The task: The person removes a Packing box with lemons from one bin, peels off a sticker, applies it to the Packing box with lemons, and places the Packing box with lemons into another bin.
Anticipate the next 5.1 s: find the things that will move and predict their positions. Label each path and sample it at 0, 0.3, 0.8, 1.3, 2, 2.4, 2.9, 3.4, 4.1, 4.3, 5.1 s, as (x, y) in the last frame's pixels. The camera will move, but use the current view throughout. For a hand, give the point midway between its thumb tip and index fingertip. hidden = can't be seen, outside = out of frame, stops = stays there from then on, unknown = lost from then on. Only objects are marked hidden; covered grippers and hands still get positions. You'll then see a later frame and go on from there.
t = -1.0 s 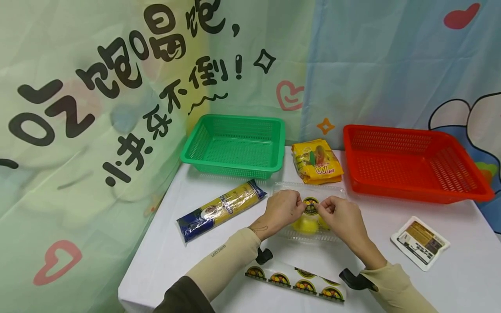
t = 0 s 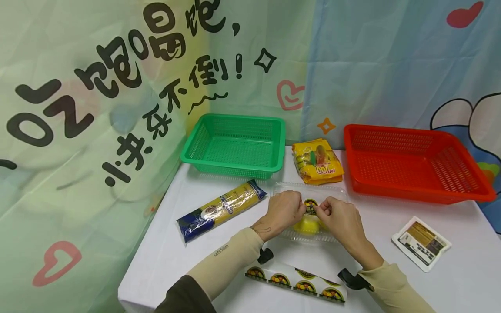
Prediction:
left hand: (305, 206) (305, 205) (310, 203) (314, 209) (308, 212) (306, 207) (292, 197) (277, 196) (275, 201) (276, 201) (281, 201)
right hand: (324, 209) (324, 209) (321, 204) (316, 211) (322, 217) (324, 215) (350, 202) (369, 196) (392, 189) (395, 188) (401, 185)

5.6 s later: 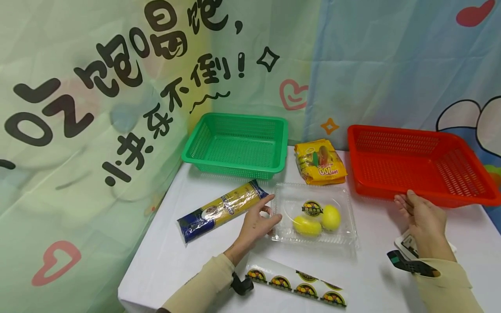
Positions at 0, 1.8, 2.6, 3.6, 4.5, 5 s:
clear plastic box with two lemons: (313, 216) (361, 167) (389, 144) (412, 148) (421, 154) (424, 155)
round black and yellow sticker: (312, 209) (355, 159) (384, 134) (408, 139) (419, 145) (422, 147)
left hand: (284, 204) (316, 159) (342, 136) (368, 140) (382, 146) (385, 148)

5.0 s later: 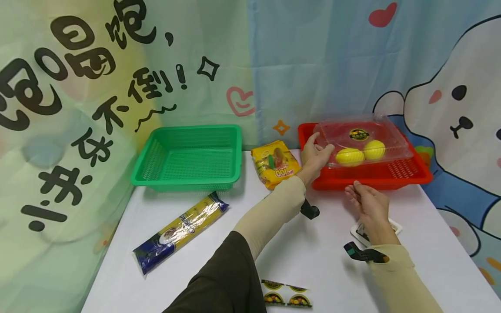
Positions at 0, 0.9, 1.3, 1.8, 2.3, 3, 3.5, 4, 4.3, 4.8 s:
clear plastic box with two lemons: (362, 142) (361, 147) (361, 151) (361, 152) (359, 154) (355, 155) stops
round black and yellow sticker: (359, 135) (359, 142) (360, 145) (358, 147) (358, 149) (355, 150) stops
left hand: (329, 139) (332, 143) (334, 145) (335, 145) (335, 146) (332, 152) unknown

